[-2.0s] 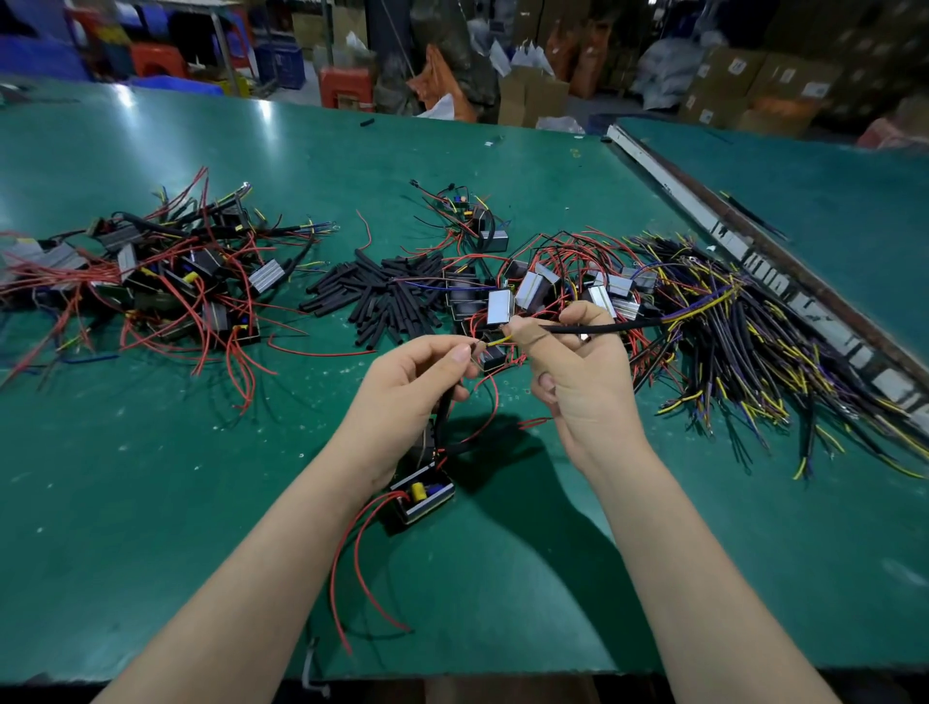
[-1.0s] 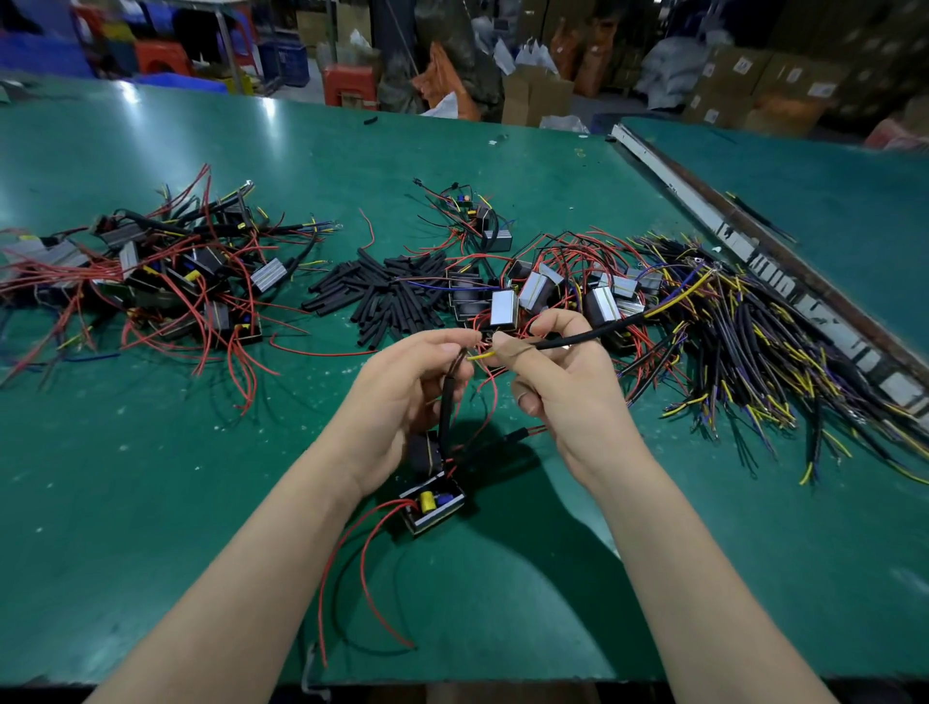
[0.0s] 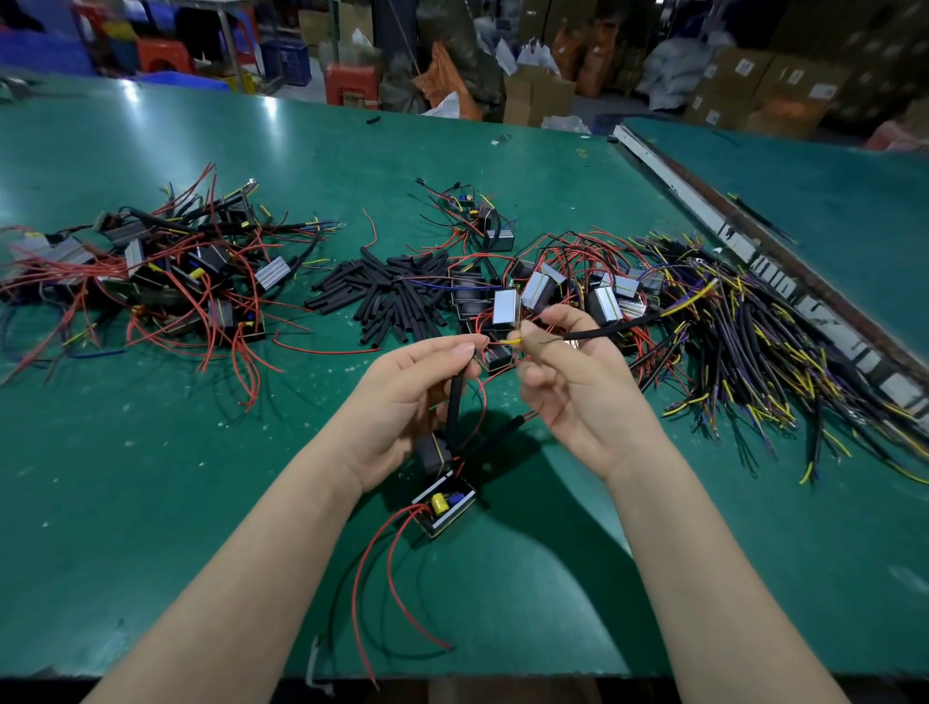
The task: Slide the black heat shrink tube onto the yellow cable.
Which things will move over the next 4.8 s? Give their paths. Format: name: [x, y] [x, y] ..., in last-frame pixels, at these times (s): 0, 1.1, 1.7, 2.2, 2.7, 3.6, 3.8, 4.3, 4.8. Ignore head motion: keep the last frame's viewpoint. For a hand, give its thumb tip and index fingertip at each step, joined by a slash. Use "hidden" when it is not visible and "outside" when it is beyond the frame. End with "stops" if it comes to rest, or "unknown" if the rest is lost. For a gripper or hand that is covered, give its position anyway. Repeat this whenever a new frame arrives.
black cable with yellow and purple wires: [615, 329] [606, 327] [593, 318] [600, 319] [583, 315] [590, 310] [590, 310] [594, 327] [589, 335]
small circuit module with red wires: [443, 504] [449, 508] [447, 520] [446, 522] [451, 525] [453, 512] [451, 516] stops
black heat shrink tube: [454, 402] [462, 409] [460, 417] [462, 420] [468, 423] [462, 407] [464, 409] [456, 409] [456, 417]
left hand: [476, 355]/[500, 344] [480, 362]/[478, 346] [476, 371]/[486, 348] [484, 375]/[485, 346] [487, 374]/[484, 362] [474, 348]/[480, 347] [472, 351]/[479, 356] [463, 346]/[470, 354] [462, 352]/[468, 363]
right hand: [519, 329]/[542, 316] [502, 334]/[531, 322] [498, 346]/[526, 336] [502, 330]/[536, 327] [491, 343]/[521, 340] [495, 344]/[522, 336] [490, 348]/[516, 336] [486, 352]/[493, 333] [479, 355]/[500, 345]

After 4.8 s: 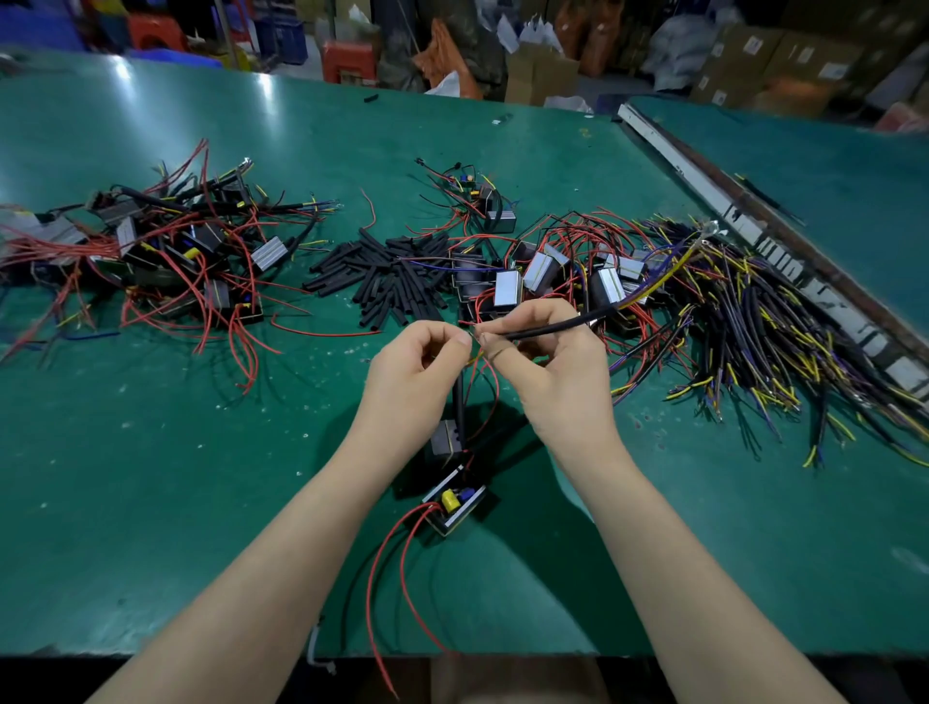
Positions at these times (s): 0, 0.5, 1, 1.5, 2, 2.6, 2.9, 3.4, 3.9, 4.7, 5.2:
black cable with yellow and purple wires: [595, 315] [591, 313] [578, 334] [589, 290] [564, 302] [559, 309] [575, 276] [595, 279] [581, 320] [581, 305] [590, 299]
small circuit module with red wires: [454, 501] [446, 511] [432, 524] [424, 511] [444, 496] [444, 504] [443, 502] [440, 503] [450, 494] [430, 510] [432, 507]
black heat shrink tube: [459, 399] [459, 417] [451, 436] [452, 412] [454, 406] [452, 413] [453, 412] [453, 413] [448, 408] [447, 424] [444, 421]
left hand: [465, 333]/[471, 344] [473, 355]/[478, 363] [484, 367]/[481, 380] [491, 349]/[490, 368] [465, 334]/[475, 342] [473, 340]/[478, 357] [472, 334]/[487, 354] [476, 338]/[487, 349] [456, 324]/[465, 335] [478, 356]/[481, 368] [474, 349]/[480, 359]
right hand: [482, 336]/[504, 325] [491, 343]/[520, 316] [492, 354]/[508, 325] [492, 333]/[510, 314] [473, 345]/[493, 329] [495, 330]/[499, 319] [494, 326]/[510, 318] [503, 310]/[514, 310] [481, 334]/[494, 347] [490, 331]/[499, 329] [502, 328]/[505, 329]

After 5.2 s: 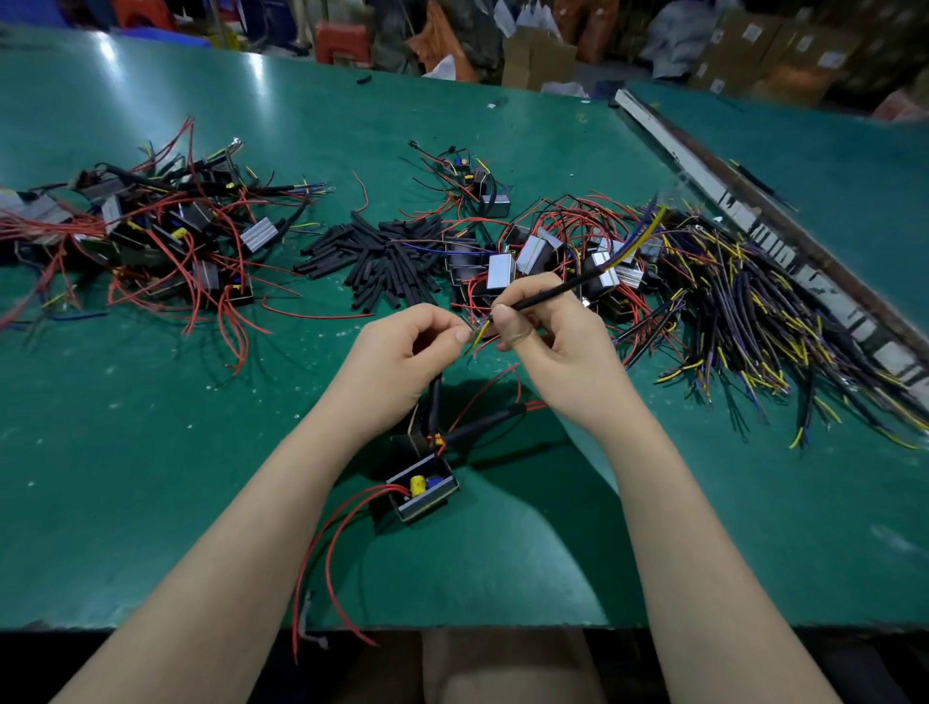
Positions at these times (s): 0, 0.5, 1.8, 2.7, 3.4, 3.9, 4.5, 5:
black cable with yellow and purple wires: [581, 279] [570, 299] [542, 299] [550, 313] [566, 283] [596, 279] [613, 290] [611, 297]
small circuit module with red wires: [422, 486] [419, 493] [445, 474] [421, 490] [443, 482] [455, 462] [466, 466] [435, 464]
black heat shrink tube: [434, 402] [438, 404] [444, 387] [437, 401] [444, 395] [464, 367] [470, 364] [450, 363]
left hand: [465, 330]/[470, 340] [475, 337]/[479, 352] [447, 313]/[448, 324] [477, 337]/[475, 348] [467, 323]/[473, 329] [454, 306]/[468, 337] [480, 322]/[484, 329] [485, 322]/[472, 315]
right hand: [493, 309]/[496, 309] [487, 313]/[488, 315] [471, 323]/[483, 312] [500, 321]/[495, 314] [493, 322]/[513, 308] [516, 293]/[541, 284] [508, 291]/[536, 283] [497, 286]/[527, 280]

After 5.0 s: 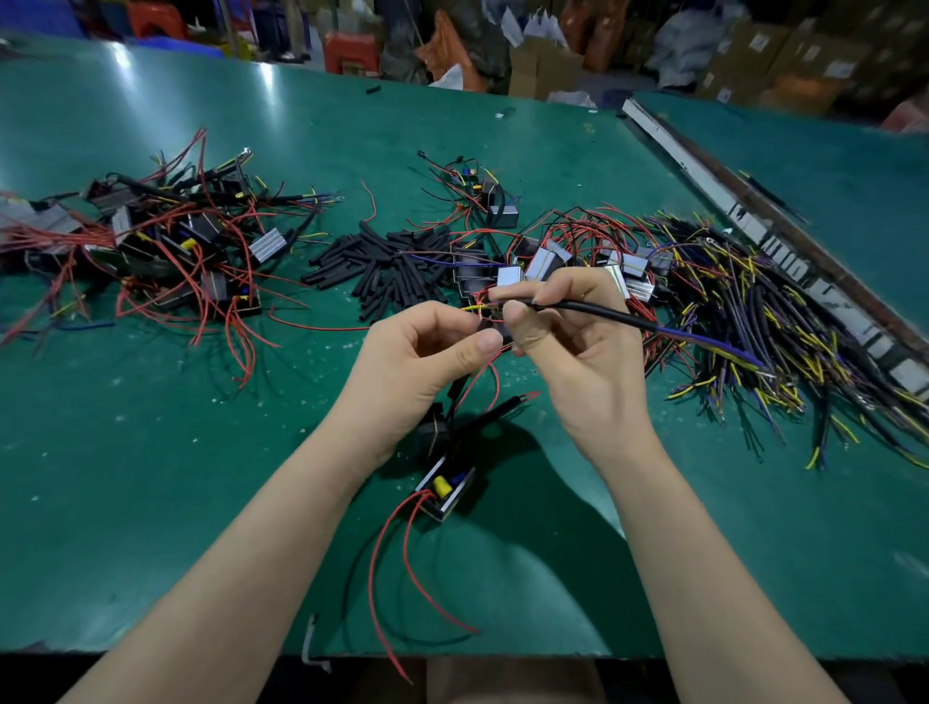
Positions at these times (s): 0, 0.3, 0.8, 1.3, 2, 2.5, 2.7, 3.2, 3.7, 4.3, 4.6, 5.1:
black cable with yellow and purple wires: [627, 318] [631, 319] [641, 321] [635, 310] [623, 305] [619, 303] [604, 288] [595, 291] [575, 303] [610, 280] stops
small circuit module with red wires: [444, 486] [442, 482] [446, 474] [431, 468] [415, 470] [417, 460] [410, 456] [412, 454] [433, 448] [414, 453] [406, 458] [408, 460]
black heat shrink tube: [460, 382] [476, 347] [489, 330] [491, 319] [485, 328] [490, 325] [480, 324] [486, 325] [481, 321] [476, 318] [478, 323] [486, 324]
left hand: [497, 341]/[483, 333] [503, 354]/[517, 366] [489, 345]/[495, 342] [487, 332]/[493, 325] [484, 339]/[489, 337] [488, 336]/[496, 321] [477, 331]/[486, 313] [482, 331]/[491, 322] [479, 333]/[491, 315] [472, 327]/[479, 320] [475, 329]/[480, 325] [480, 327]/[484, 323]
right hand: [510, 305]/[541, 299] [516, 305]/[546, 300] [520, 303]/[553, 301] [525, 305]/[557, 292] [536, 290]/[537, 306] [533, 301]/[557, 270] [532, 301]/[563, 261] [529, 306]/[555, 285] [531, 310]/[530, 289] [537, 300]/[566, 260] [525, 307]/[551, 279] [522, 309]/[546, 291]

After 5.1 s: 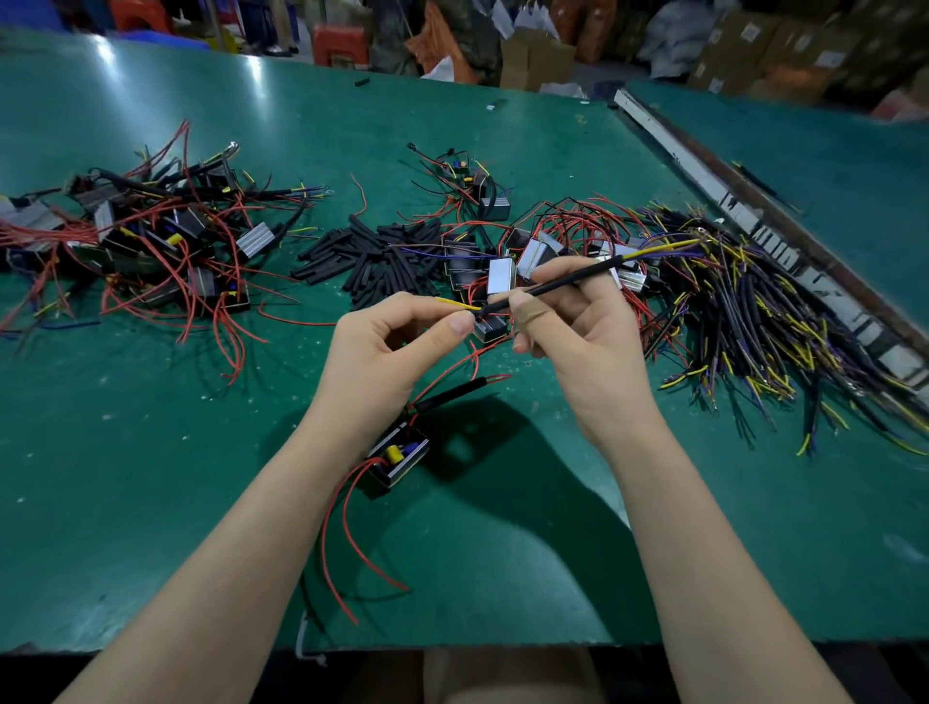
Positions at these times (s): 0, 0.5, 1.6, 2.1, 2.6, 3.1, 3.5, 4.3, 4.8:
black cable with yellow and purple wires: [595, 269] [590, 278] [612, 291] [590, 272] [589, 273] [577, 288] [560, 398] [608, 308] [593, 311]
small circuit module with red wires: [399, 453] [399, 455] hidden hidden [325, 419] [316, 376] [312, 382] [319, 385] [323, 387]
black heat shrink tube: [476, 315] [468, 317] [449, 330] [426, 342] [435, 355] [449, 339] [439, 339] [483, 333] [464, 324]
left hand: [470, 318]/[474, 314] [458, 309]/[465, 306] [481, 325]/[485, 297] [452, 319]/[465, 312] [472, 337]/[479, 325] [416, 326]/[433, 333] [430, 308]/[439, 328] [446, 343]/[468, 331] [451, 327]/[453, 328]
right hand: [512, 300]/[535, 281] [514, 294]/[535, 285] [536, 285]/[553, 291] [525, 280]/[549, 286] [519, 279]/[545, 291] [509, 296]/[535, 293] [451, 356]/[448, 337] [500, 323]/[492, 330] [476, 316]/[473, 321]

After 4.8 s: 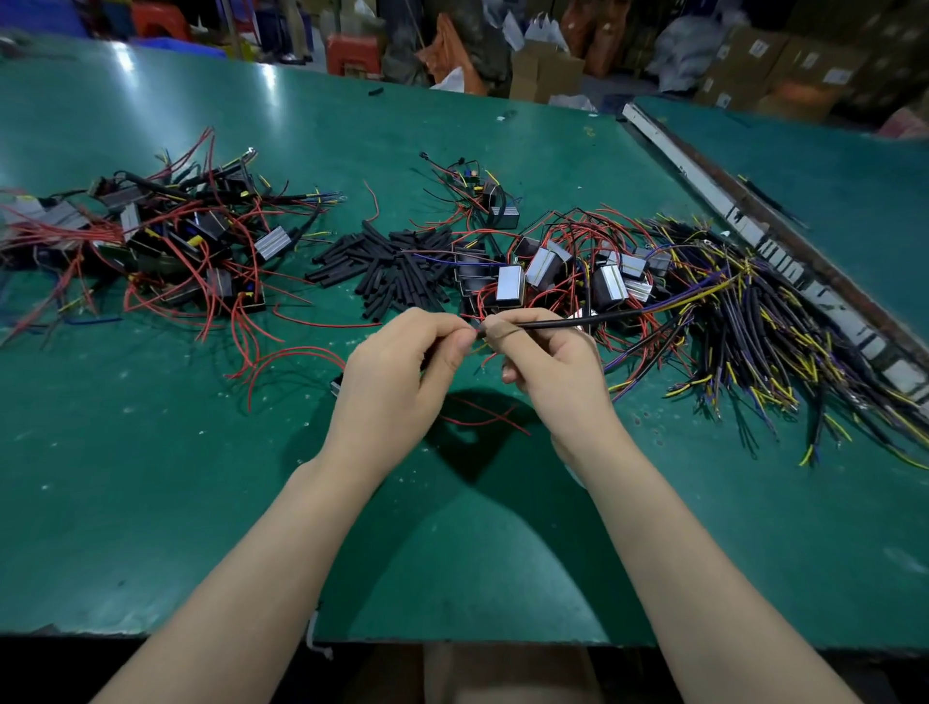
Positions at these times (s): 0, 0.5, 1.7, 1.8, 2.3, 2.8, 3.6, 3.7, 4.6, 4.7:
black cable with yellow and purple wires: [602, 318] [592, 332] [600, 339] [603, 339] [605, 343] [598, 348] [559, 384] [561, 385] [521, 386] [531, 396]
small circuit module with red wires: [338, 386] [327, 391] [324, 411] [323, 418] hidden hidden [308, 411] [310, 412] [323, 420] [325, 420]
black heat shrink tube: [476, 328] [465, 336] [463, 343] [465, 339] [465, 334] [463, 341] [464, 339] [462, 343] hidden hidden
left hand: [463, 331]/[465, 332] [457, 325]/[459, 329] [449, 332]/[480, 316] [455, 320]/[480, 315] [470, 347]/[467, 333] [458, 329]/[469, 316] [458, 328]/[463, 334] [463, 327]/[459, 322] [440, 347]/[436, 322] [434, 343]/[422, 307]
right hand: [487, 321]/[485, 325] [474, 333]/[474, 335] [478, 333]/[470, 330] [479, 330]/[473, 331] [480, 329]/[474, 330] [473, 330]/[471, 331] [472, 346]/[467, 340] [475, 344]/[468, 339] [464, 354]/[464, 349] [461, 349]/[462, 344]

